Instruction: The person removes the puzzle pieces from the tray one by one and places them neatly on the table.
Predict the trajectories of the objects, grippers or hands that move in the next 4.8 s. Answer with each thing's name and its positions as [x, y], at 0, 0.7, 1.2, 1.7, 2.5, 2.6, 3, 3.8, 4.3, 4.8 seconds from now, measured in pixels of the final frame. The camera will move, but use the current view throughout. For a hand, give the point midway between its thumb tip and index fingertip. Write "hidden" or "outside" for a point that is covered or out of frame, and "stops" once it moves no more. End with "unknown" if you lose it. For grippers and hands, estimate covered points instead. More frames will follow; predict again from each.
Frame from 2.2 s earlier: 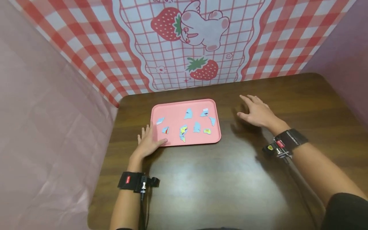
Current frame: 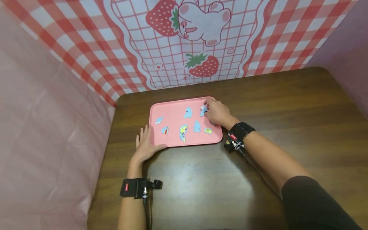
blue puzzle piece with white corner: [204, 111] [207, 107] [221, 104] [227, 104] stops
right hand: [208, 109] [213, 104] [228, 100] [233, 100] [233, 101] [233, 102] [233, 103] [233, 101] [225, 105] [217, 117]

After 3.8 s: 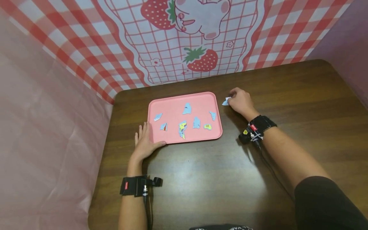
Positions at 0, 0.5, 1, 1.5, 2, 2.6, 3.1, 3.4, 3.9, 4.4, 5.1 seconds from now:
narrow blue puzzle piece: [213, 116] [213, 116] [212, 113] [211, 114] [210, 114] [211, 113] [215, 108] [218, 105] [224, 103] [231, 101] [238, 99]
right hand: [233, 96] [224, 100] [216, 113] [215, 115] [214, 114] [215, 110] [219, 104] [222, 103] [228, 101] [235, 98] [242, 97]

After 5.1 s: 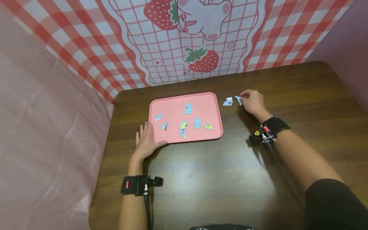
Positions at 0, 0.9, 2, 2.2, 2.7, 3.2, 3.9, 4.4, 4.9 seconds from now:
right hand: [243, 97] [242, 97] [229, 100] [220, 105] [205, 118] [199, 121] stops

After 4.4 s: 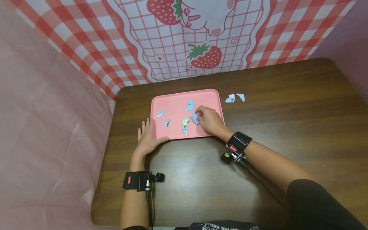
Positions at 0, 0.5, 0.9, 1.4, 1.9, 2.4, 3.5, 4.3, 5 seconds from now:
plain blue jagged puzzle piece: [195, 118] [196, 119] [200, 116] [205, 113] [214, 108] [222, 104] [245, 97] [253, 95] [251, 97]
right hand: [200, 115] [200, 116] [204, 113] [209, 109] [218, 105] [226, 101] [250, 94] [256, 92] [258, 95]

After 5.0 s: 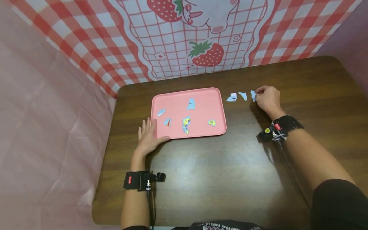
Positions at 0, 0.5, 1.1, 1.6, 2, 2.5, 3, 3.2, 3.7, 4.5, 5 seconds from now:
right hand: [260, 94] [260, 92] [249, 94] [221, 108] [209, 113] [205, 108] [200, 105] [197, 104] [195, 101] stops

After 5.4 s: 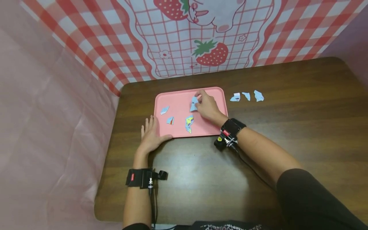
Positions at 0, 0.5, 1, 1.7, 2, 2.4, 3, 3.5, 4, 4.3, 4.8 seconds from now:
blue puzzle piece with dark mark: [194, 104] [202, 103] [211, 101] [230, 100] [237, 99] [248, 98] [261, 97] [270, 95] stops
right hand: [199, 100] [207, 98] [216, 98] [235, 96] [242, 95] [254, 95] [267, 93] [276, 91] [276, 90] [275, 91] [274, 92]

